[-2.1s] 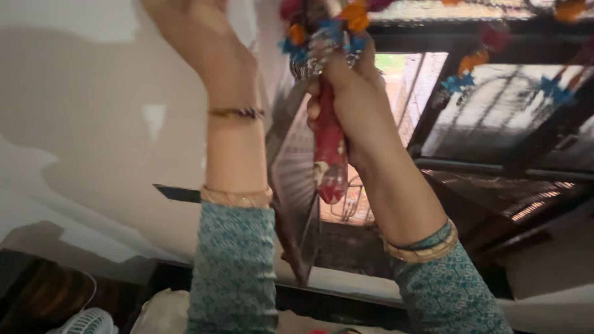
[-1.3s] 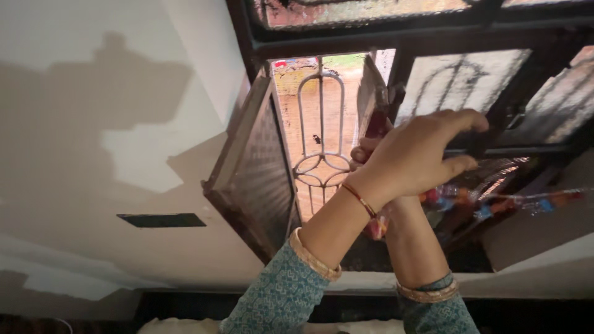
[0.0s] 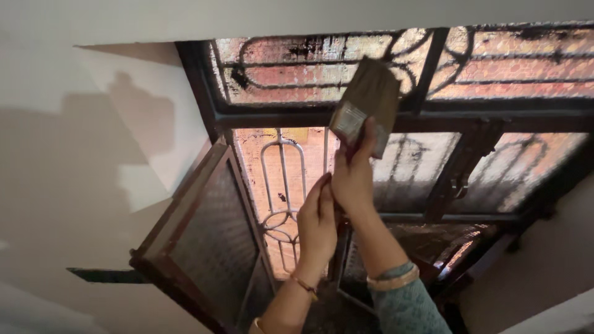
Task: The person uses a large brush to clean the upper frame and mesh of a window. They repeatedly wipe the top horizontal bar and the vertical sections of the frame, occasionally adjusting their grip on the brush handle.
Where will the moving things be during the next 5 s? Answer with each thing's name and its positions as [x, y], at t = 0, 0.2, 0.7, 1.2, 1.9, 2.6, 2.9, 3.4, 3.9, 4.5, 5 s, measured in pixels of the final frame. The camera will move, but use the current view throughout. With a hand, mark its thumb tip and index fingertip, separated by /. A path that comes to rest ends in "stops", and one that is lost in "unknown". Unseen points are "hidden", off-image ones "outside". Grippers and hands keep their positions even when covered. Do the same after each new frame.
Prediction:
large paintbrush with red handle: [355, 137] [352, 143] [388, 152] [426, 164] [303, 162] [385, 164] [432, 164] [361, 159] [254, 159] [419, 170] [308, 153]
colorful tinsel flower garland: [544, 297] [564, 305] stops
left hand: [327, 192]/[331, 180] [333, 195]/[337, 179] [374, 204]/[373, 188] [405, 212]/[408, 192] [307, 209]/[306, 191] [382, 158]/[393, 126] [427, 157]/[447, 122] [364, 154]/[374, 127] [251, 146]/[251, 122] [413, 153]/[422, 141] [314, 152]/[312, 121]
right hand: [341, 151]/[373, 121] [342, 159]/[364, 121] [377, 166]/[398, 125] [411, 174]/[436, 137] [299, 172]/[304, 134] [396, 174]/[397, 147] [445, 189]/[455, 139] [358, 189]/[379, 135] [273, 183]/[259, 139] [427, 212]/[428, 152] [300, 196]/[297, 149]

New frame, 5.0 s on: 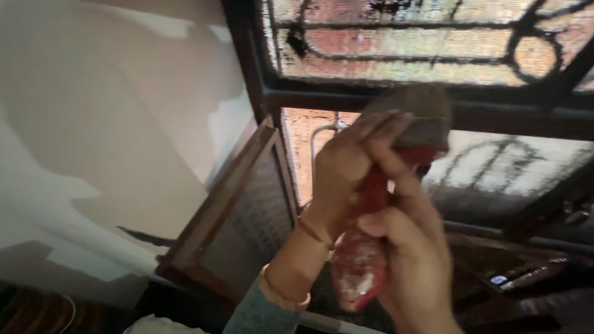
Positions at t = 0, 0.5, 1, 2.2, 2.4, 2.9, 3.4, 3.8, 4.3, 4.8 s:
large paintbrush with red handle: [392, 162] [299, 112] [306, 138] [540, 197] [552, 197] outside outside outside [541, 178] outside
left hand: [399, 159]/[404, 118] [303, 106]/[297, 62] [312, 129]/[287, 98] [541, 182]/[564, 149] [550, 188]/[576, 154] outside outside outside [552, 266]/[501, 201] outside
right hand: [376, 224]/[374, 153] [310, 197]/[277, 136] [324, 208]/[296, 171] [593, 272]/[582, 182] outside outside outside outside [523, 188]/[575, 150] outside

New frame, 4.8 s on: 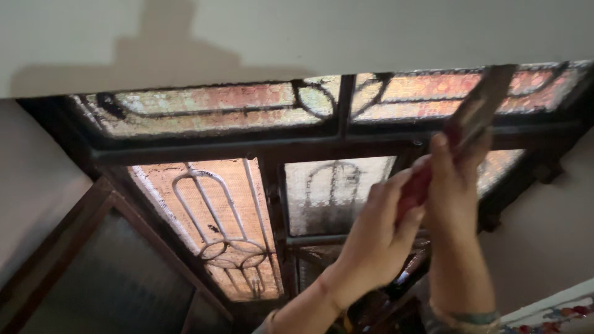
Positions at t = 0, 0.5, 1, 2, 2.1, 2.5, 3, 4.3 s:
large paintbrush with red handle: [450, 141] [550, 121] [482, 152] [531, 191] [539, 179] [424, 172] [387, 167] [440, 185]
left hand: [417, 212]/[414, 170] [508, 192]/[506, 147] [446, 248]/[434, 194] [547, 318]/[511, 231] [547, 301]/[520, 228] [411, 296]/[400, 228] [401, 283]/[369, 223] [418, 293]/[419, 231]
right hand: [440, 141]/[490, 124] [541, 118]/[545, 113] [460, 161]/[491, 145] [519, 199]/[548, 162] [533, 188]/[564, 149] [407, 188]/[444, 151] [371, 185]/[391, 137] [420, 197]/[464, 164]

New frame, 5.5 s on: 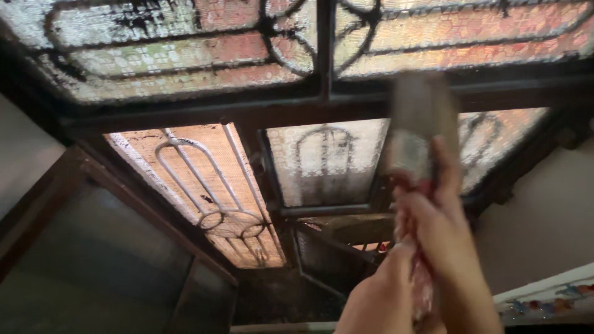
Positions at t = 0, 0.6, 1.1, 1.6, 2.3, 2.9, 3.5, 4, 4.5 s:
large paintbrush with red handle: [415, 181] [404, 184] [406, 184] [318, 202] [338, 194] [188, 214] [250, 212] [246, 210] [204, 204]
left hand: [429, 300]/[406, 243] [400, 294]/[395, 227] [401, 200]/[435, 156] [298, 202]/[305, 164] [318, 187]/[326, 159] [174, 219]/[162, 188] [238, 207]/[234, 176] [234, 203]/[232, 171] [193, 210]/[186, 175]
right hand: [406, 198]/[438, 145] [403, 218]/[403, 161] [404, 199]/[394, 165] [308, 233]/[304, 202] [331, 215]/[333, 185] [184, 251]/[183, 228] [238, 247]/[242, 225] [237, 243]/[238, 218] [198, 242]/[194, 222]

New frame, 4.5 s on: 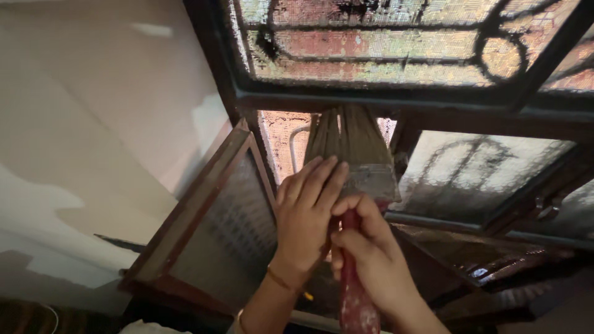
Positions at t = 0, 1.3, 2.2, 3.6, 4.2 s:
large paintbrush with red handle: [351, 199] [346, 202] [313, 201] [290, 185] [376, 201]
left hand: [337, 202]/[341, 165] [336, 195]/[341, 160] [306, 201]/[298, 168] [293, 181]/[264, 151] [372, 199]/[363, 155]
right hand: [338, 236]/[336, 215] [329, 232]/[330, 210] [298, 238]/[295, 216] [273, 226]/[272, 199] [351, 238]/[354, 211]

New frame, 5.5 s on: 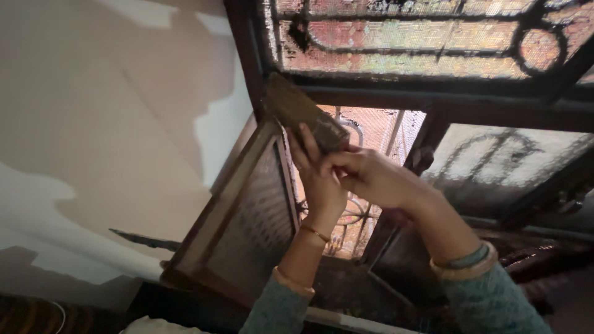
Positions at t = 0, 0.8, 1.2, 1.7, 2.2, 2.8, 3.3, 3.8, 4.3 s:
large paintbrush with red handle: [336, 144] [441, 205] [477, 221] [469, 230] [486, 225] [560, 247] [456, 223] [573, 241] outside
left hand: [343, 156]/[326, 127] [441, 225]/[434, 156] [463, 224]/[500, 173] [460, 229]/[484, 194] [474, 224]/[500, 183] [524, 247]/[564, 210] [438, 236]/[455, 191] [540, 245]/[587, 203] [551, 243]/outside
right hand: [339, 183]/[325, 173] [421, 249]/[413, 220] [455, 258]/[456, 237] [453, 264]/[461, 242] [467, 259]/[474, 236] [539, 265]/[558, 231] [443, 248]/[457, 196] [554, 253]/[576, 208] [573, 254]/outside

